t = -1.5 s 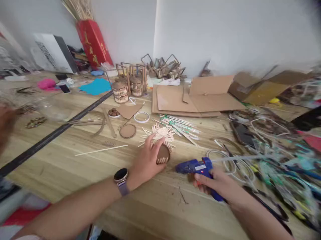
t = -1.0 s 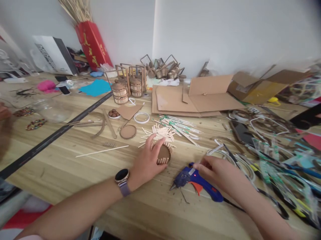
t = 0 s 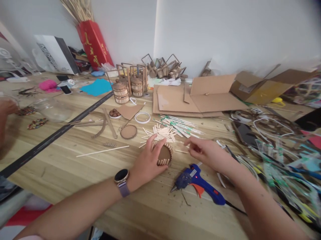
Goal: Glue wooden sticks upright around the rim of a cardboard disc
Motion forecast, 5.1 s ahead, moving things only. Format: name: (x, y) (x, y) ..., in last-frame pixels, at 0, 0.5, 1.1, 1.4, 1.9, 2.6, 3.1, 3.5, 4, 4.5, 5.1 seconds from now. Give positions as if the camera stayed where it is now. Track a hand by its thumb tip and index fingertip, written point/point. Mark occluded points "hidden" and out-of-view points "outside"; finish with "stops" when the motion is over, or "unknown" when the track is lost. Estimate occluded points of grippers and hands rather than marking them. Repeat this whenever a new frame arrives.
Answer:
blue hot glue gun: (195, 177) (195, 177) (195, 177) (195, 177) (195, 177) (194, 176) (194, 172) (210, 169) (199, 174) stops
short wooden stick: (186, 147) (176, 161) hidden hidden hidden hidden hidden hidden hidden hidden hidden
right hand: (191, 149)/(185, 148) (183, 158)/(176, 165) (175, 159)/(171, 161) (173, 160)/(168, 163) (173, 160)/(169, 163) (198, 186)/(205, 183) (198, 178)/(201, 180) (199, 177)/(198, 178) (190, 179)/(188, 177) (189, 179)/(187, 177) (188, 178)/(186, 176)

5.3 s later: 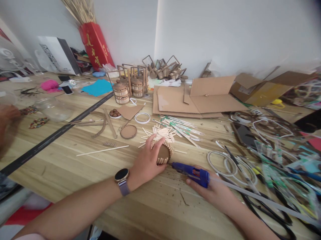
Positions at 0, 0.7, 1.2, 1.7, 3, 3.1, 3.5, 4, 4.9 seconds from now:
blue hot glue gun: (196, 174) (196, 174) (198, 179) (192, 182) stops
short wooden stick: (181, 151) (181, 151) (181, 151) (181, 151) (173, 162) (171, 162) (169, 163) hidden hidden
right hand: (186, 178)/(184, 176) (186, 178)/(185, 175) (194, 180)/(199, 193) (189, 151)/(184, 151) (176, 162)/(172, 166) (174, 162)/(170, 165) (172, 161)/(170, 164) (170, 159)/(170, 161) (169, 160)/(168, 160)

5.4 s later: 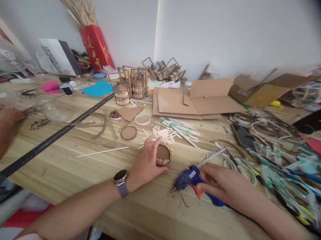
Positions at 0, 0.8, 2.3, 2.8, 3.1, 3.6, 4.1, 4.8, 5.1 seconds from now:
blue hot glue gun: (194, 178) (213, 163) (194, 170) (195, 170) (195, 172) (203, 168) (197, 172) (192, 174) (192, 174)
right hand: (196, 182)/(207, 186) (205, 172)/(207, 174) (186, 176)/(181, 168) (187, 175)/(182, 170) (187, 176)/(184, 173) (194, 174)/(197, 183) (197, 164)/(206, 177) (178, 153)/(178, 158) (180, 150)/(173, 148)

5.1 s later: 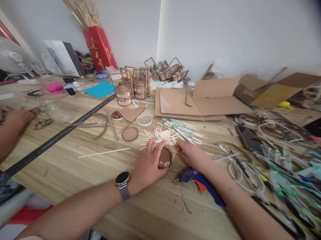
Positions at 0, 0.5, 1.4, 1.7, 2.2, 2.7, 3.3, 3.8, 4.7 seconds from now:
blue hot glue gun: (196, 177) (196, 177) (196, 177) (196, 177) (196, 177) (196, 177) (196, 177) (196, 177) (204, 166)
short wooden stick: hidden (180, 156) (173, 164) (171, 164) hidden hidden hidden hidden hidden
right hand: (182, 153)/(176, 150) (185, 156)/(178, 152) (177, 162)/(174, 165) (174, 160)/(171, 163) (173, 160)/(170, 161) (174, 159)/(172, 161) (174, 159)/(172, 160) (185, 157)/(186, 158) (209, 179)/(207, 173)

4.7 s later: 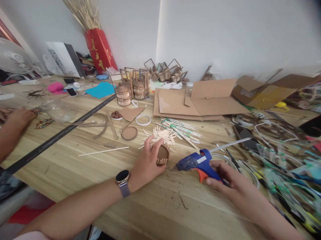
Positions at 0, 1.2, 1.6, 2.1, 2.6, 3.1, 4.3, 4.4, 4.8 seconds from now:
blue hot glue gun: (201, 163) (196, 172) (195, 172) (194, 171) (194, 171) (200, 175) (193, 183) stops
right hand: (205, 176)/(203, 170) (186, 176)/(181, 167) (185, 175)/(180, 167) (185, 175)/(179, 166) (184, 175)/(180, 167) (189, 178)/(192, 187) (185, 155)/(183, 161) (185, 158)/(180, 159) (184, 160)/(179, 163)

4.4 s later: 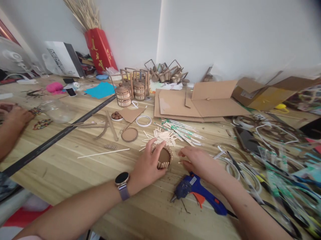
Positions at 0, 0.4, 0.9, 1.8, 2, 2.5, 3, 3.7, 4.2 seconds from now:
blue hot glue gun: (195, 186) (195, 186) (195, 186) (195, 186) (195, 186) (195, 186) (194, 184) (211, 174) (203, 175)
short wooden stick: (181, 162) (177, 163) (172, 166) hidden hidden hidden hidden hidden hidden
right hand: (186, 161)/(181, 161) (185, 162)/(180, 165) (175, 161)/(172, 165) (172, 158)/(169, 161) (172, 157)/(169, 160) (171, 160)/(168, 154) (200, 194)/(203, 190) (210, 182)/(207, 180) (193, 182)/(189, 179)

